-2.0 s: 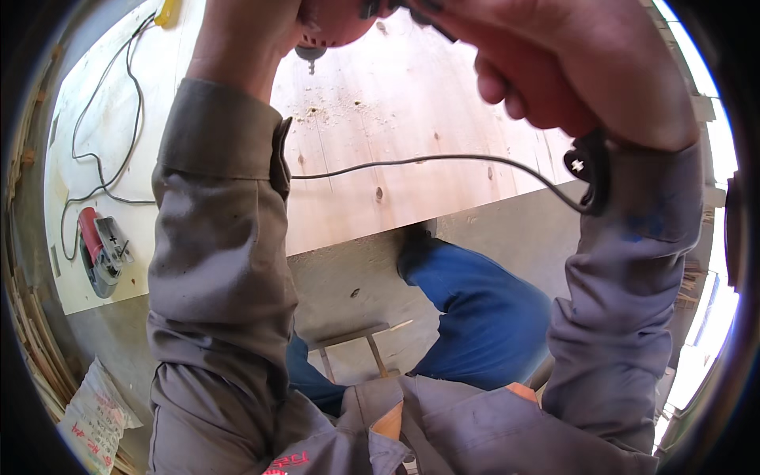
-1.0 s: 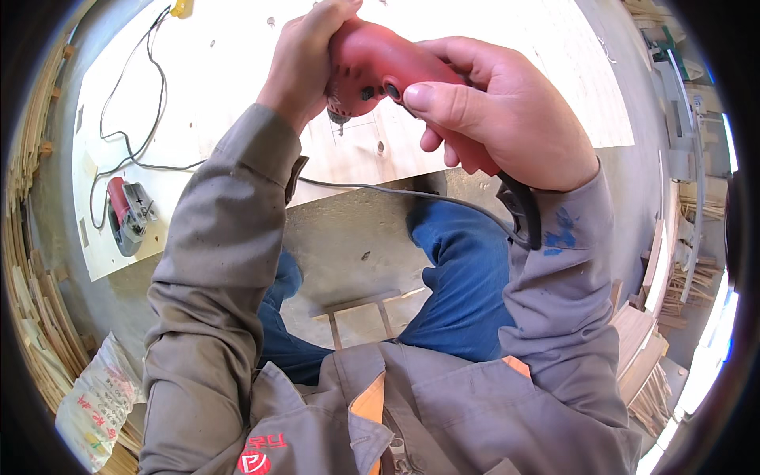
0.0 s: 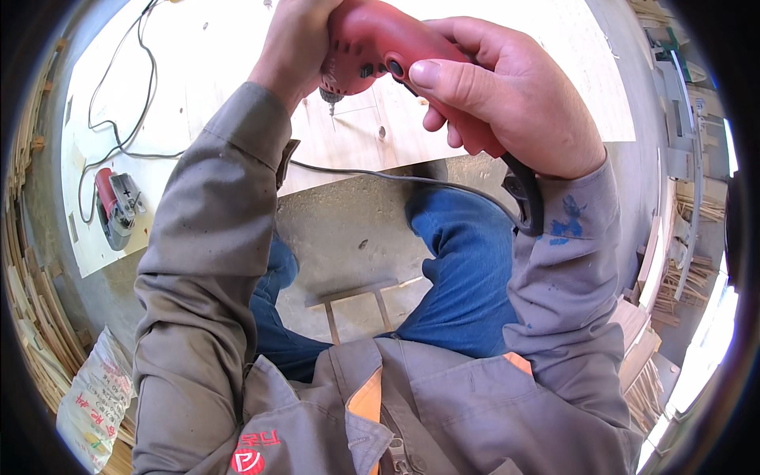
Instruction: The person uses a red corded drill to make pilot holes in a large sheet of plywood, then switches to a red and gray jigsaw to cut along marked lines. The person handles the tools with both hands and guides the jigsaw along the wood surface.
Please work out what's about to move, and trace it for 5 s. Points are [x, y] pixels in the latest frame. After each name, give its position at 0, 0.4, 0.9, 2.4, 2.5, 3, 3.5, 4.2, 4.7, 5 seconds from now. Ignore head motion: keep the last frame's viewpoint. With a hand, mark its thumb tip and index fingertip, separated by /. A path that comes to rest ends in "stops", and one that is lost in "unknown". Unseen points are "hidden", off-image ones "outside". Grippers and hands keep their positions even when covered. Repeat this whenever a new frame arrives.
red corded drill: [401, 47] [402, 38] [395, 40] [387, 42] [388, 41] [386, 40] [358, 42] [330, 61] [338, 59] [336, 54]
black drill power cord: [368, 173] [369, 175] [360, 174] [351, 177] [351, 178] [349, 176] [349, 177] [324, 189] stops
left hand: outside/[374, 10] outside/[377, 5] outside/[368, 5] outside outside outside outside/[332, 18] outside/[325, 17] outside/[325, 12] outside/[322, 10]
right hand: [416, 71]/[405, 59] [420, 63]/[409, 62] [404, 66]/[400, 62] [392, 48]/[395, 50] [394, 47]/[397, 49] [391, 50]/[398, 50] [336, 38]/[356, 54] [313, 75]/[335, 77] [320, 79]/[350, 55] [327, 55]/[344, 45]

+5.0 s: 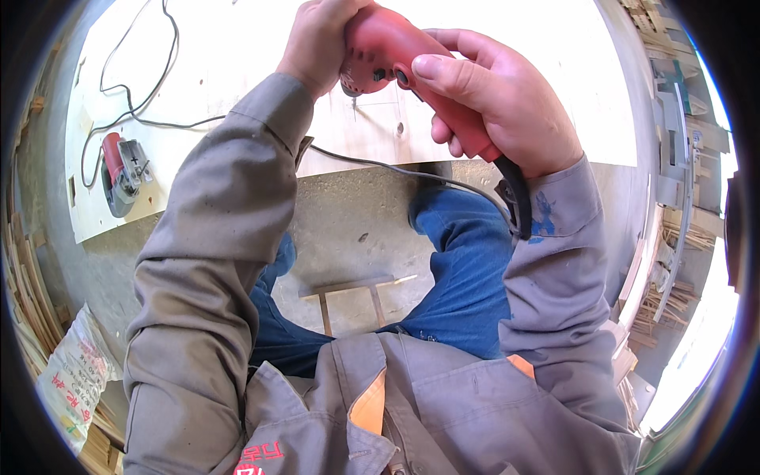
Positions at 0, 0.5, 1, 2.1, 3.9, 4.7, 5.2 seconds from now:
red corded drill: [401, 53] [386, 87] [394, 99] [390, 100] [499, 97] [507, 89] [511, 88]
black drill power cord: [374, 163] [356, 165] [355, 177] [369, 160] [462, 178] [468, 179] [475, 180]
left hand: outside/[383, 12] [358, 24]/[383, 52] [357, 16]/[385, 48] [356, 43]/[374, 61] [474, 25]/[475, 44] [481, 12]/[490, 48] [483, 5]/[491, 38]
right hand: [423, 54]/[413, 48] [397, 136]/[402, 89] [402, 144]/[401, 95] [394, 112]/[392, 104] [523, 131]/[505, 100] [531, 128]/[513, 105] [551, 117]/[523, 102]

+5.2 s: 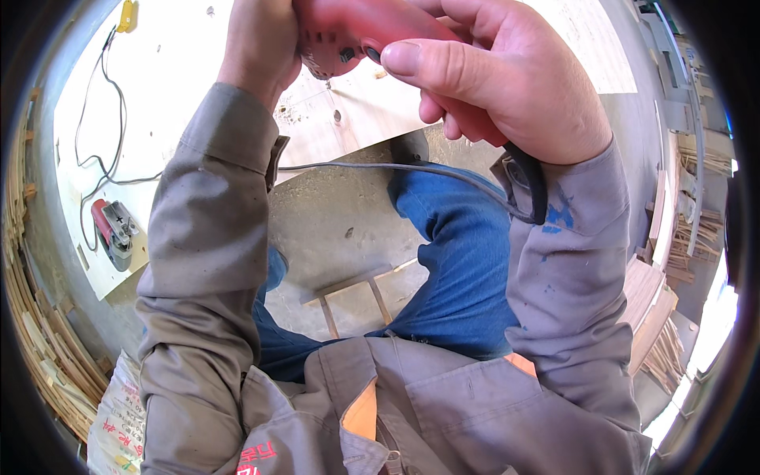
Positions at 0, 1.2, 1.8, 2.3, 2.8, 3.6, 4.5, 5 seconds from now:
red corded drill: [370, 26] [376, 45] [369, 50] [365, 45] [376, 52] [347, 50] [367, 48] [351, 52]
black drill power cord: [362, 165] [357, 164] [352, 166] [346, 170] [349, 174] [337, 174] [344, 172] [348, 158]
left hand: outside outside outside outside outside/[354, 5] outside/[326, 7] outside/[348, 8] [299, 6]/[325, 15]
right hand: [382, 36]/[386, 37] [353, 1]/[374, 38] [335, 6]/[362, 41] [356, 13]/[366, 41] [398, 67]/[389, 67] [351, 47]/[355, 64] [380, 62]/[381, 61] [355, 72]/[364, 68]

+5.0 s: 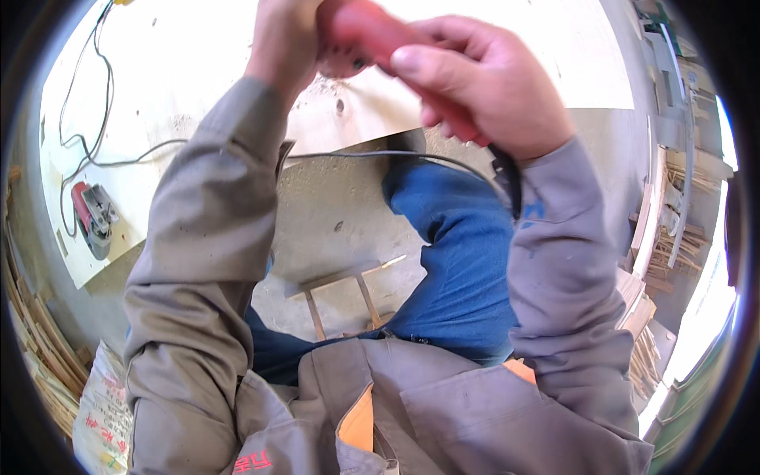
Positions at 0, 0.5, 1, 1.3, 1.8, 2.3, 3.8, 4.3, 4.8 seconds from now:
red corded drill: [378, 38] [378, 47] [397, 39] [402, 31] [377, 39] [372, 44] [590, 107] [575, 92] [559, 82]
black drill power cord: [362, 153] [354, 161] [355, 164] [353, 166] [283, 153] [297, 143] [272, 80] [249, 55] [241, 150]
left hand: outside outside/[369, 12] outside outside outside outside [137, 115]/[129, 118] [114, 28]/[136, 43] outside
right hand: [394, 60]/[393, 57] [404, 61]/[396, 60] [428, 29]/[410, 43] [458, 9]/[435, 29] [499, 148]/[501, 34] [467, 139]/[486, 89] [609, 141]/[609, 133] [604, 129]/[599, 121] [596, 111]/[598, 103]

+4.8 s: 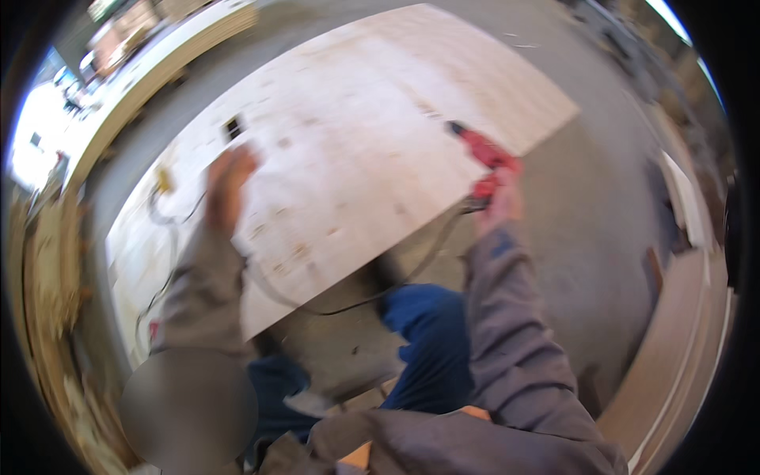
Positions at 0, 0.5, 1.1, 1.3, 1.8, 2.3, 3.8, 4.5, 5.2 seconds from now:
red corded drill: [489, 154] [462, 165] [499, 106] [481, 91] stops
black drill power cord: [285, 300] [248, 326] [326, 196] [354, 127] [379, 141] [314, 85] stops
left hand: [242, 153]/[253, 156] [214, 209]/[226, 225] [265, 131]/[262, 136] [327, 110]/[324, 109] [375, 132]/[377, 123] [280, 224]/[276, 211] [189, 366]/[184, 363] [196, 380]/[190, 376] [197, 401]/[190, 398]
right hand: [499, 166]/[496, 157] [476, 172]/[469, 174] [500, 111]/[492, 123] [481, 125]/[478, 139] [400, 154]/[404, 132] [474, 58]/[483, 54] [377, 289]/[375, 264] [386, 284]/[384, 262] [357, 284]/[358, 257]

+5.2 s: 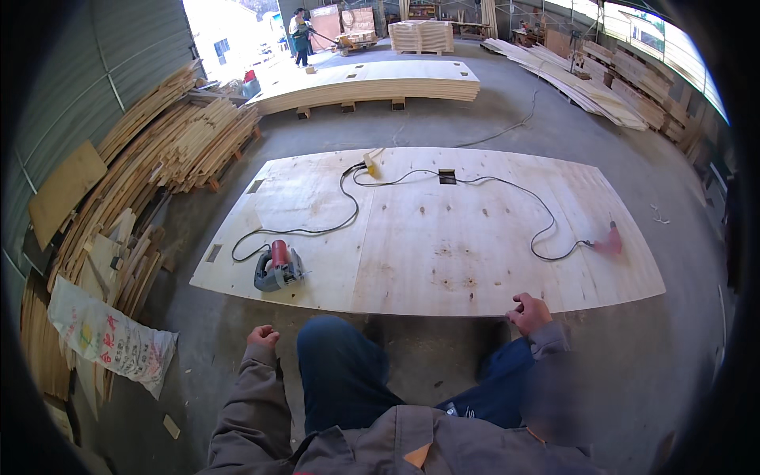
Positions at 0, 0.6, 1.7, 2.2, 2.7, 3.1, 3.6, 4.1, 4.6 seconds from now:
thin wooden strip: hidden hidden [257, 214] [257, 214] [254, 215] [268, 213] [296, 191] [408, 232] [466, 282]
left hand: [276, 330]/[270, 324] [254, 315]/[250, 310] [267, 233]/[255, 229] [267, 228]/[253, 224] [258, 230]/[243, 228] [265, 226]/[252, 224] [284, 207]/[281, 208] [380, 260]/[378, 252] [416, 310]/[421, 303]
right hand: [508, 313]/[515, 298] [454, 325]/[458, 307] [436, 313]/[441, 304] [432, 319]/[435, 310] [423, 318]/[428, 311] [420, 317]/[427, 310] [411, 312]/[418, 303] [424, 335]/[434, 308] [447, 327]/[456, 317]

